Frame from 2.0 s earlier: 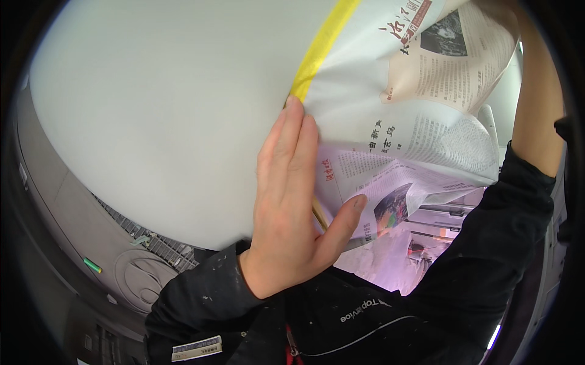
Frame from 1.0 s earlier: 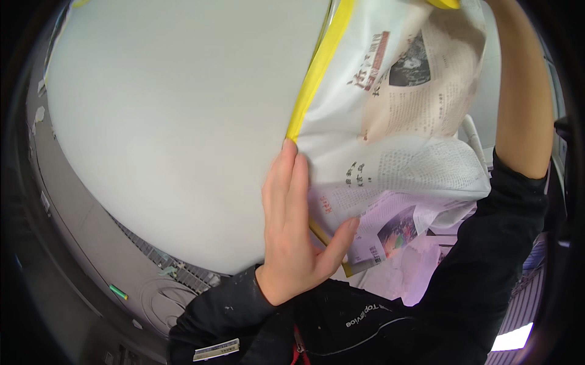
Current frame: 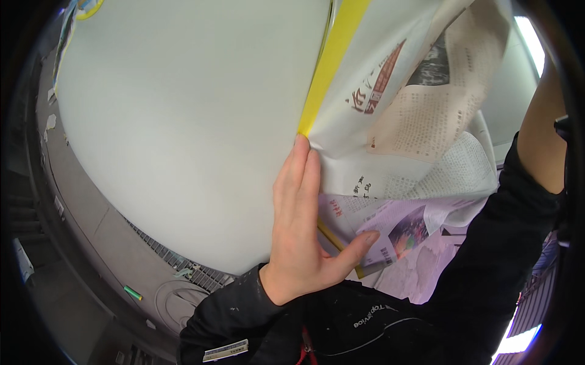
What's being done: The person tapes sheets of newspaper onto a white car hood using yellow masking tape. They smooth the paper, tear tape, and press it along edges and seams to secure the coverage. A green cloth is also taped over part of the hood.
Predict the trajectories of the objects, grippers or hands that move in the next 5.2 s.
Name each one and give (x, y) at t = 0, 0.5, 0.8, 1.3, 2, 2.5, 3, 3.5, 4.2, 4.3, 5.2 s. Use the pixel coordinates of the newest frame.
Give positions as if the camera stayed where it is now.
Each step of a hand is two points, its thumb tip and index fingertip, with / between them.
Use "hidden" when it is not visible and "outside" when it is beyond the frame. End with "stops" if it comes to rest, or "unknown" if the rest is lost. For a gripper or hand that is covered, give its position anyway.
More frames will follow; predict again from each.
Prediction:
newspaper sheet with basketball photo and yellow tape edge: (398, 151) (401, 144) (403, 145) (401, 139) (411, 123) (357, 131) (395, 221) (414, 186) (421, 202) (422, 202) (407, 147)
roll of yellow masking tape: hidden hidden hidden hidden outside (485, 114) (500, 240) (334, 244) (329, 253) (325, 253) (296, 269)
left hand: (363, 230)/(313, 145) (377, 238)/(319, 125) (379, 228)/(331, 118) (397, 208)/(351, 79) (419, 94)/(358, 7) (434, 16)/(397, 13) (404, 235)/(426, 220) (348, 251)/(362, 247) (350, 246)/(356, 251) (350, 246)/(357, 250) (265, 174)/(301, 170)

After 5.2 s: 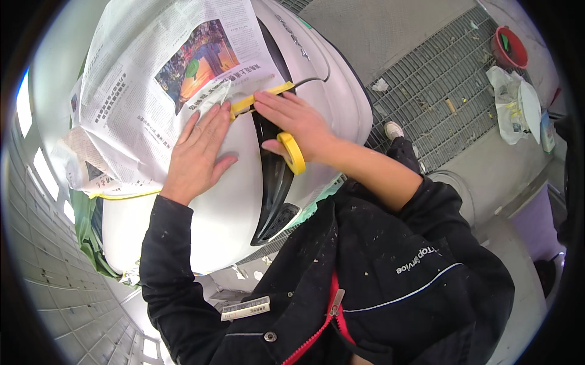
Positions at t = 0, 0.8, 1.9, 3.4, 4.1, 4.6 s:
newspaper sheet with basketball photo and yellow tape edge: (137, 96) (135, 110) stops
roll of yellow masking tape: (292, 152) (283, 114) (268, 85) (290, 89) (302, 83) (310, 79)
left hand: (222, 160)/(212, 133) (225, 124)/(218, 116) (223, 120)/(219, 122) (233, 108)/(216, 115) (198, 111)/(198, 117) (239, 127)/(236, 107)
right hand: (267, 145)/(260, 108) (286, 121)/(271, 103) (269, 105)/(262, 94) (279, 95)/(276, 78) (268, 96)/(266, 92) (303, 68)/(300, 66)

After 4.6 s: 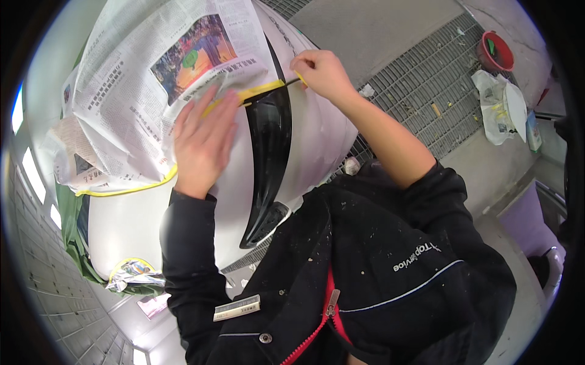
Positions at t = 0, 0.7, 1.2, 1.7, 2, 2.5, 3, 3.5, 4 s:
newspaper sheet with basketball photo and yellow tape edge: (128, 96) (128, 96) (128, 96) (128, 96) (128, 96) (128, 96) (125, 90) (121, 31) (121, 31)
roll of yellow masking tape: (301, 78) (270, 80) (270, 86) (272, 100) (274, 109) (276, 123) (298, 112) (318, 103) (315, 105)
left hand: (233, 120)/(230, 99) (227, 99)/(223, 101) (220, 108)/(215, 107) (219, 105)/(216, 106) (219, 106)/(216, 106) (219, 102)/(207, 96) (233, 95)/(212, 86) (252, 99)/(215, 82) (292, 100)/(291, 98)
right hand: (295, 67)/(292, 66) (265, 105)/(245, 90) (254, 104)/(262, 101) (255, 103)/(260, 100) (258, 103)/(265, 103) (253, 105)/(261, 103) (257, 108)/(261, 106) (317, 111)/(314, 99) (311, 111)/(288, 89)

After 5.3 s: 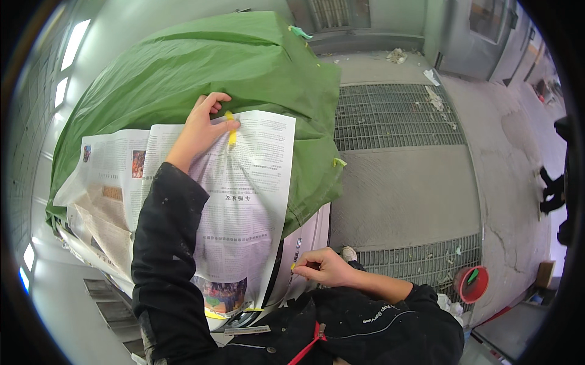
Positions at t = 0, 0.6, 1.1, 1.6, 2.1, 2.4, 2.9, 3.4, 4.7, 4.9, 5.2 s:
newspaper sheet with basketball photo and yellow tape edge: (206, 214) (171, 209) (171, 209) (171, 209) (171, 209) (171, 209) (171, 203) (156, 209) (169, 197) (171, 190) (172, 190)
roll of yellow masking tape: (294, 267) (326, 221) (282, 220) (301, 121) (310, 75) (315, 15) (111, 129) (66, 173) (81, 157) (71, 182) (90, 182)
left hand: (235, 117)/(226, 108) (274, 149)/(266, 145) (268, 197)/(262, 190) (210, 137)/(198, 147) (275, 126)/(246, 97) (251, 127)/(223, 104) (117, 257)/(113, 255) (105, 242)/(101, 237) (93, 194)/(93, 198) (90, 189)/(92, 192) (87, 187)/(93, 185)
right hand: (296, 271)/(297, 273) (322, 238)/(315, 213) (279, 226)/(261, 207) (266, 86)/(272, 84) (309, 60)/(305, 58) (293, 6)/outside (102, 138)/(109, 137) (64, 189)/(60, 181) (78, 160)/(79, 152) (73, 180)/(68, 179) (90, 187)/(83, 185)

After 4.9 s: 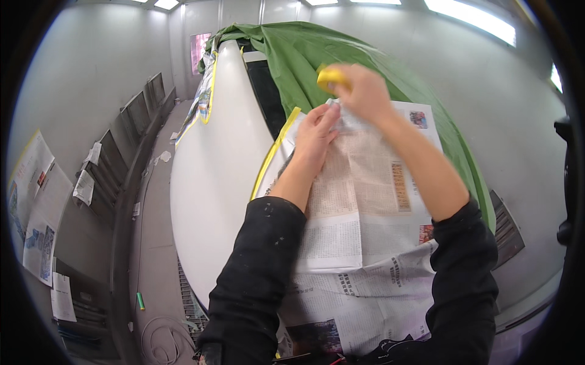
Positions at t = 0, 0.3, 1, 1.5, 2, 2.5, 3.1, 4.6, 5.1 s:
roll of yellow masking tape: (333, 80) (341, 114) (368, 134) (401, 133) (429, 125) (431, 142) (394, 197) (125, 278) (111, 222)
newspaper sheet with blue picture and yellow tape edge: (37, 205) (37, 205) (37, 205) (37, 205) (37, 205) (37, 205) (37, 205) (27, 219) (28, 208)
left hand: (332, 116)/(322, 115) (330, 108)/(329, 114) (313, 104)/(298, 96) (396, 111)/(382, 111) (383, 110)/(372, 112) (403, 134)/(382, 125) (377, 222)/(370, 204) unknown
right hand: (338, 85)/(335, 73) (336, 116)/(333, 102) (365, 113)/(368, 115) (405, 123)/(399, 99) (433, 130)/(426, 131) (438, 134)/(430, 138) (392, 200)/(356, 105) (118, 277)/(126, 281) (103, 220)/(110, 237)

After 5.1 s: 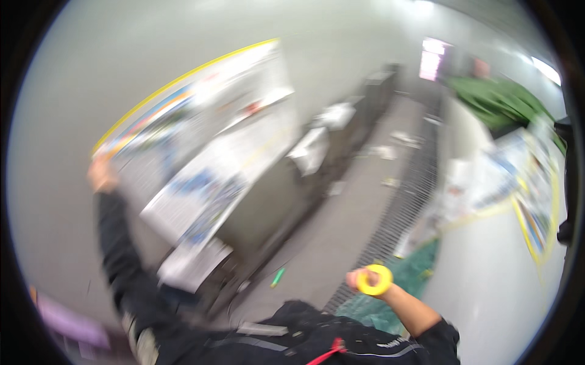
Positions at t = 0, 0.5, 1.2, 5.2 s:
roll of yellow masking tape: (374, 279) (345, 238) (377, 227) hidden
newspaper sheet with blue picture and yellow tape edge: (206, 141) (270, 141) (401, 150) hidden
right hand: (364, 269)/(355, 289) (323, 232)/(325, 202) (369, 211)/(374, 205) unknown

